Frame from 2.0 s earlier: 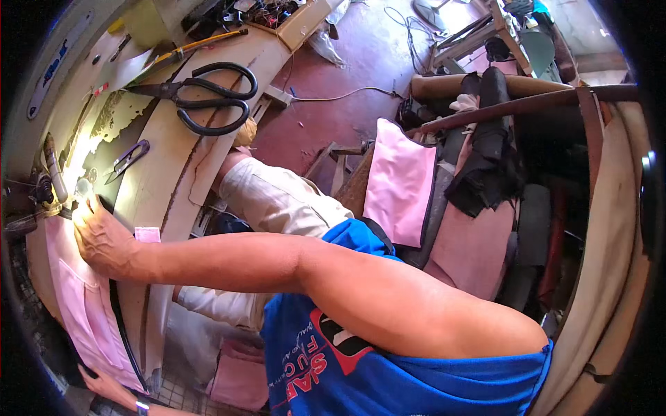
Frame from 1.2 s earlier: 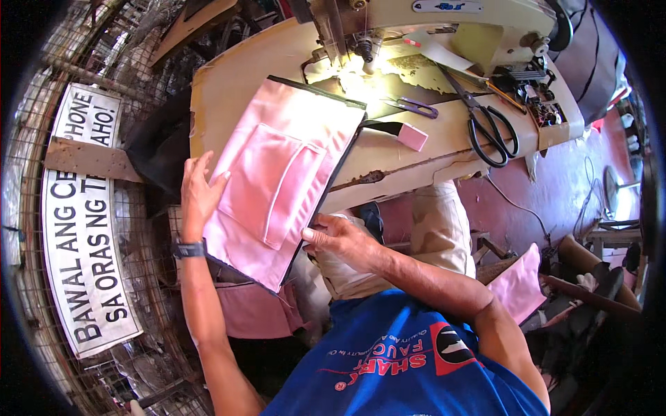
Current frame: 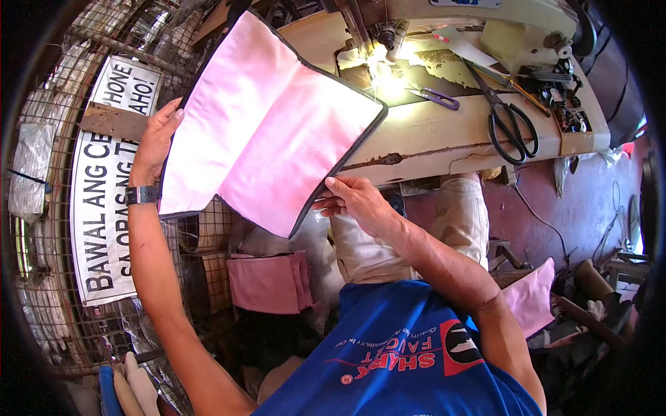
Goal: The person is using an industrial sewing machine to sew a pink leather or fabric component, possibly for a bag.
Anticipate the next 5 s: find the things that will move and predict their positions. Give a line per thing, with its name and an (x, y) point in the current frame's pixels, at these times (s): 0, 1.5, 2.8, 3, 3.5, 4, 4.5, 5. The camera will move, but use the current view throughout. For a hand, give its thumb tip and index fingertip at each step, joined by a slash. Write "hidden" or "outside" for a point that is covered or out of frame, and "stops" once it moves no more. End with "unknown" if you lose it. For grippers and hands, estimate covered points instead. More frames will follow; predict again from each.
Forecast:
pink pocketed pouch with black binding: (273, 135) (297, 155) (518, 303) (511, 306) (514, 297) (523, 284) (517, 282) (513, 304)
left hand: (185, 110)/(196, 99) (263, 161)/(260, 136) (510, 300)/(518, 288) (496, 302)/(493, 283) (512, 280)/(507, 281) (501, 256)/(500, 250) (492, 271)/(496, 254) (482, 285)/(488, 273)
right hand: (329, 177)/(316, 191) (381, 196)/(376, 196) (523, 336)/(539, 337) (505, 323)/(523, 327) (514, 314)/(524, 328) (516, 308)/(539, 309) (511, 309)/(517, 328) (495, 332)/(514, 344)

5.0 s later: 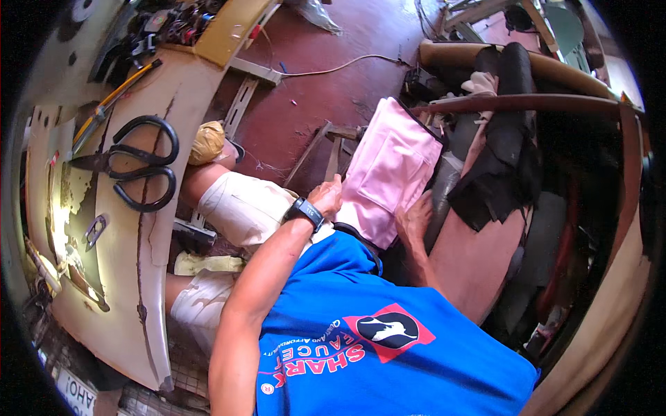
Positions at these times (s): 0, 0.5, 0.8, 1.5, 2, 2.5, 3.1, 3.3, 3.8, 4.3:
pink pocketed pouch with black binding: (387, 172) (389, 164) (375, 186) stops
purple thread snips: (94, 232) (94, 232) (94, 232) (88, 207) (86, 189) stops
left hand: (341, 198)/(334, 182) (337, 236)/(329, 195) (297, 371)/(287, 345) (89, 267)/(87, 265) (95, 281)/(93, 280) (92, 270)/(98, 268) (87, 280)/(77, 272) (89, 268)/(76, 256) (92, 273)/(80, 264) (92, 277)/(83, 268)
right hand: (402, 204)/(430, 191) (388, 147)/(395, 131) (365, 141)/(378, 113) (107, 204)/(96, 195) (88, 245)/(78, 246) (103, 272)/(102, 265) (85, 248)/(80, 240) (88, 254)/(86, 245) unknown

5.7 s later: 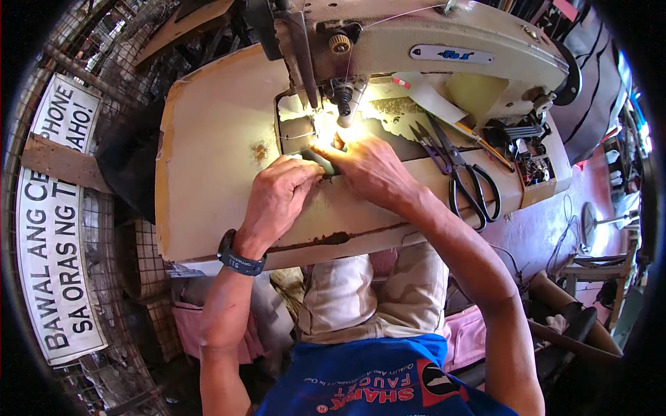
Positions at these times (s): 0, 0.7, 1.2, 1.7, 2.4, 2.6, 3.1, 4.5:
plain pink fabric bag panel: (198, 333) (198, 333) (198, 333) (198, 333) (198, 333) (198, 333) (198, 333) (216, 335)
left hand: (312, 179)/(318, 169) (284, 106)/(283, 100) (289, 119)/(284, 108) (312, 316)/(318, 304) (299, 405)/(307, 396) (298, 401)/(307, 393) (309, 396)/(319, 388) (239, 331)/(235, 323)
right hand: (343, 168)/(330, 154) (324, 190)/(327, 163) (449, 186)/(452, 158) (393, 182)/(393, 157) (393, 177)/(391, 161) (394, 173)/(391, 158) (395, 172)/(394, 158) (427, 144)/(420, 132)

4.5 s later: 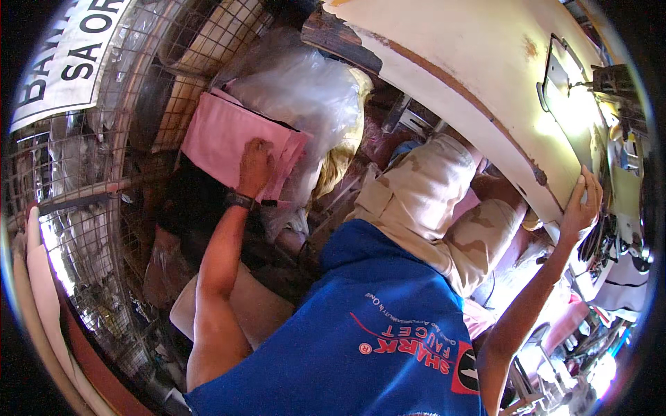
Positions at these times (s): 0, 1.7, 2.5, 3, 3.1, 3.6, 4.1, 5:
plain pink fabric bag panel: (239, 146) outside (486, 8) (529, 53) (502, 56) (487, 34) (499, 62) (508, 108)
right hand: (585, 178)/(587, 167) (576, 179)/(581, 171) (572, 186)/(579, 177) (576, 171)/(583, 162) (564, 144)/(573, 130) (505, 118)/(528, 90) (482, 191)/(502, 161) (593, 222)/(599, 219)

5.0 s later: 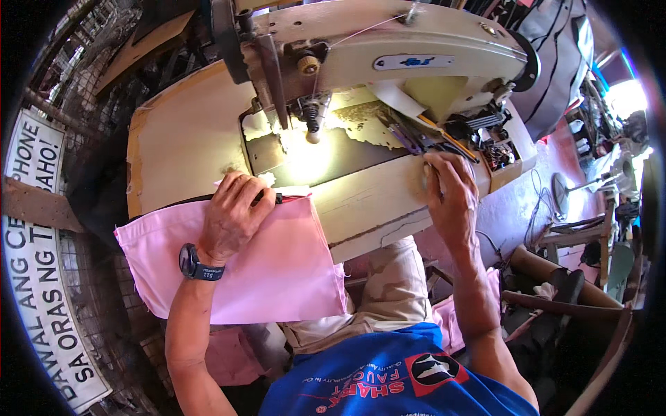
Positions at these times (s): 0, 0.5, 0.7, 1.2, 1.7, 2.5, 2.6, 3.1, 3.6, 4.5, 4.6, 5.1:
plain pink fabric bag panel: (245, 260) (243, 267) (243, 266) (243, 265) (243, 266) (241, 262) (241, 259) (245, 259) (241, 255) (217, 227) (221, 234) (231, 270)
purple thread snips: (401, 135) (391, 146) (350, 202) (325, 206) (302, 216) (333, 202) (330, 201) (323, 186) (383, 150) (389, 174) (389, 174) hidden
left hand: (266, 204)/(269, 190) (272, 210)/(272, 209) (276, 211)/(272, 210) (278, 211)/(273, 211) (276, 210)/(272, 206) (305, 197)/(309, 183) (310, 194)/(313, 184) (303, 184)/(298, 178) (291, 190)/(302, 168) (248, 126)/(248, 103) (246, 132)/(242, 111) (185, 381)/(183, 379)
right hand: (429, 170)/(431, 159) (398, 164)/(392, 147) (369, 212)/(358, 199) (323, 214)/(337, 215) (310, 216)/(304, 195) (316, 205)/(324, 203) (315, 205)/(326, 200) (320, 198)/(332, 184) (389, 162)/(397, 142) (374, 201)/(370, 193) (381, 201)/(375, 191) (388, 176)/(382, 165)

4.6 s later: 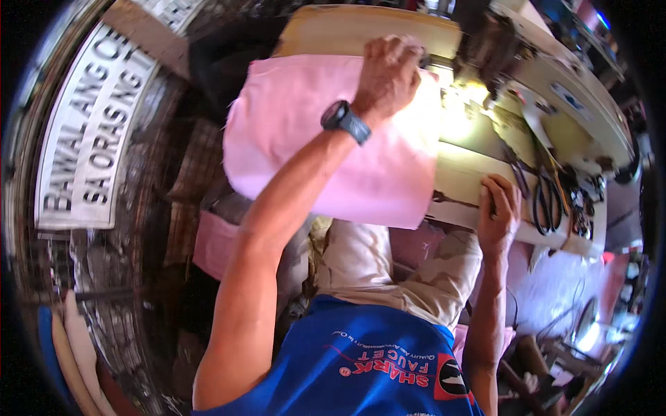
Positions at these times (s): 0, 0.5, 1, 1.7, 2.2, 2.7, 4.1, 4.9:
plain pink fabric bag panel: (333, 140) (331, 172) stops
black binding strip: hidden hidden hidden hidden (238, 311) (162, 276) (224, 294) (414, 232)
left hand: (415, 68)/(421, 51) (190, 258)/(189, 256) (237, 298)/(237, 301) (250, 308)/(245, 311) (252, 310)/(248, 313) (135, 270)/(137, 270) (219, 322)/(217, 320) (455, 322)/(460, 308)
right hand: (488, 189)/(488, 179) (500, 175)/(499, 164) (504, 173)/(503, 162) (498, 176)/(496, 166) (495, 176)/(493, 166) (500, 180)/(497, 168) (497, 178)/(495, 167) (518, 269)/(497, 224)

